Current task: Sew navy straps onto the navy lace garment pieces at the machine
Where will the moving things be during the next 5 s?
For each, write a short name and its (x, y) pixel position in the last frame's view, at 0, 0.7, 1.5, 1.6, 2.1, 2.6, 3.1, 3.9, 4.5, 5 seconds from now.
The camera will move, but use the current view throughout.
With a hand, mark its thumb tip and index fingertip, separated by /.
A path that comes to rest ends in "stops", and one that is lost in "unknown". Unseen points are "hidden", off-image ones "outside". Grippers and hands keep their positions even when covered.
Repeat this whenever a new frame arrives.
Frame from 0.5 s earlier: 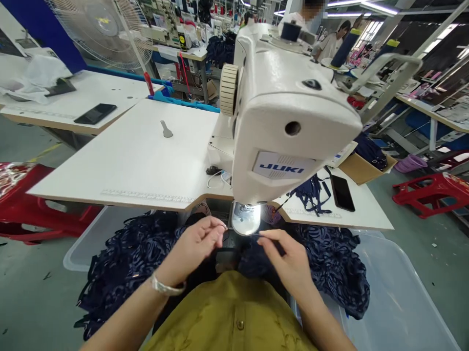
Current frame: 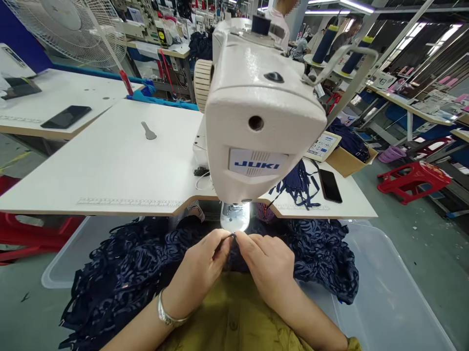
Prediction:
navy lace garment piece: (234, 255) (239, 255) (242, 257) (241, 258) (235, 253) (244, 262) (245, 255) (241, 237) (232, 218) (229, 216)
left hand: (230, 243)/(232, 242) (231, 250)/(236, 238) (237, 253)/(240, 255) (235, 250)/(239, 251) (238, 251)/(235, 253) (239, 257)/(238, 263) (239, 257)/(242, 252) (233, 232)/(236, 220) (236, 237)/(248, 224) (240, 229)/(246, 214)
right hand: (243, 243)/(236, 232) (246, 240)/(236, 224) (245, 253)/(238, 250) (243, 253)/(239, 252) (239, 252)/(233, 249) (246, 247)/(241, 245) (246, 255)/(249, 258) (244, 223)/(243, 223) (248, 203)/(249, 206) (244, 195)/(240, 198)

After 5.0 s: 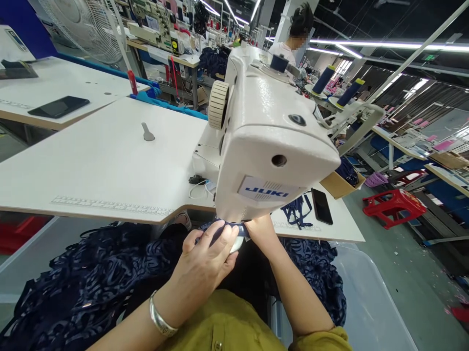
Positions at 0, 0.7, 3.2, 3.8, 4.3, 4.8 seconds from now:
navy lace garment piece: (224, 232) (222, 230) (293, 273) (236, 266) (237, 283) (242, 260)
left hand: (234, 249)/(242, 233) (235, 249)/(240, 230) (207, 257)/(207, 258) (205, 234)/(205, 248) (232, 273)/(228, 275) (224, 257)/(236, 244)

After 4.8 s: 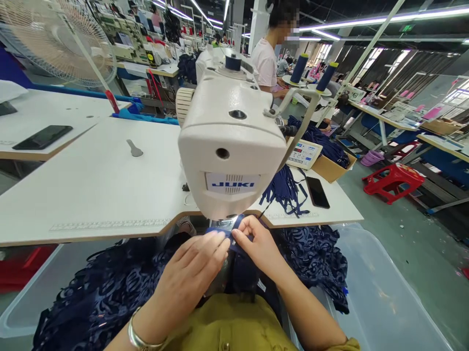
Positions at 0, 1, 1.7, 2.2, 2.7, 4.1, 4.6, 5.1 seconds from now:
navy lace garment piece: (238, 255) (229, 238) (223, 234) (226, 238) (226, 236) hidden hidden hidden
navy lace garment piece: hidden hidden hidden (175, 272) (173, 276) (188, 284) (227, 281) (225, 268)
left hand: (220, 255)/(229, 241) (225, 252)/(228, 232) (216, 257)/(216, 236) (156, 309)/(156, 280) (157, 290)/(155, 279) unknown
right hand: (235, 232)/(240, 235) (238, 221)/(233, 228) (238, 221)/(235, 231) (237, 222)/(237, 231) (238, 223)/(239, 230) (183, 303)/(177, 302) (233, 263)/(232, 260) (221, 236)/(227, 244)

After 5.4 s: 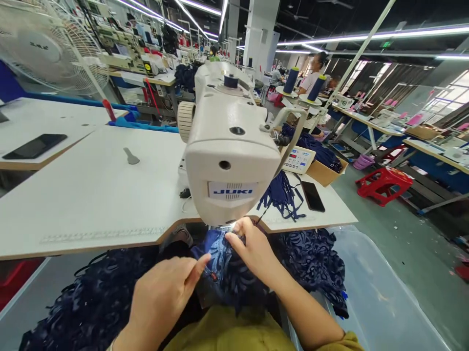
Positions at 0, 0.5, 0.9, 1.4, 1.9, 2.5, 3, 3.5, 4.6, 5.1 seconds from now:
navy lace garment piece: (229, 268) (234, 267) (233, 268) (232, 265) (237, 262) (232, 267) (232, 250) (224, 248) (233, 250) (233, 248)
navy strap: hidden hidden hidden hidden (264, 209) (267, 209) (251, 214) (243, 222) hidden hidden
left hand: (206, 264)/(196, 278) (213, 265)/(229, 241) (214, 261)/(227, 237) (209, 261)/(226, 237) (207, 260)/(231, 236) (205, 268)/(223, 255) (232, 262)/(235, 247) (220, 266)/(238, 250) (228, 258)/(236, 239) (232, 255)/(234, 236)
right hand: (228, 234)/(234, 234) (239, 225)/(239, 224) (238, 223)/(237, 222) (235, 223)/(234, 222) (269, 195)/(265, 196) (274, 194)/(272, 195) (244, 220)/(243, 222) (236, 227)/(236, 227) (230, 215)/(225, 212) (226, 210)/(222, 198)

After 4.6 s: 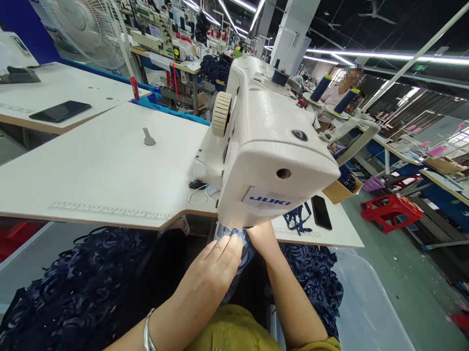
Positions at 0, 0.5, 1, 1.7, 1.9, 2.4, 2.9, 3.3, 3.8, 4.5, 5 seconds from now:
navy lace garment piece: (238, 253) (238, 252) (238, 250) (238, 256) (239, 257) (240, 258) (239, 259) (238, 256) (246, 277) (238, 259) (242, 260)
left hand: (233, 262)/(243, 244) (238, 259)/(242, 240) (237, 258)/(243, 240) (237, 257)/(239, 239) (235, 260)/(241, 242) (239, 258)/(243, 240) (241, 256)/(244, 237) (242, 256)/(244, 237) (235, 272)/(254, 262) (226, 261)/(242, 242) (235, 258)/(238, 238)
right hand: (241, 217)/(236, 212) (238, 211)/(235, 198) (236, 216)/(236, 203) (238, 213)/(235, 201) (240, 214)/(234, 207) (242, 213)/(234, 214) (240, 210)/(231, 207) (240, 211)/(233, 209) (260, 232)/(257, 235) (241, 211)/(234, 207) (255, 219)/(252, 226)

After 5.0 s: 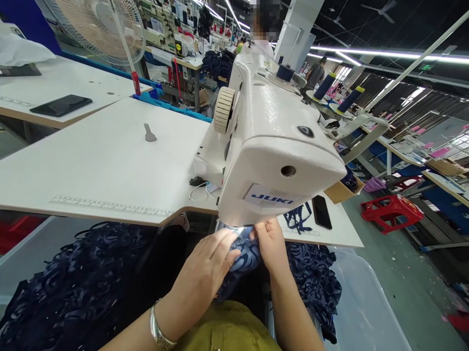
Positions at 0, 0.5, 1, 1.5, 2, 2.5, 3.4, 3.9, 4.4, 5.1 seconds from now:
navy lace garment piece: (242, 257) (238, 282) (235, 283) (236, 261) (239, 255) (237, 249) (217, 258) (199, 264) (223, 287) (218, 298)
navy strap: hidden (260, 245) (254, 239) (248, 230) hidden hidden hidden (276, 233) (261, 245) (232, 268)
left hand: (235, 255)/(239, 235) (238, 259)/(244, 252) (235, 262)/(239, 253) (221, 263)/(239, 250) (234, 254)/(238, 236) (233, 250)/(238, 233) (158, 266)/(152, 273) (110, 246)/(113, 238) (207, 273)/(215, 270) (223, 271)/(224, 275)
right hand: (256, 217)/(253, 223) (245, 259)/(249, 255) (244, 253)/(243, 249) (243, 231)/(244, 224) (242, 215)/(234, 207) (241, 211)/(234, 200) (232, 214)/(234, 201) (307, 224)/(306, 232) unknown

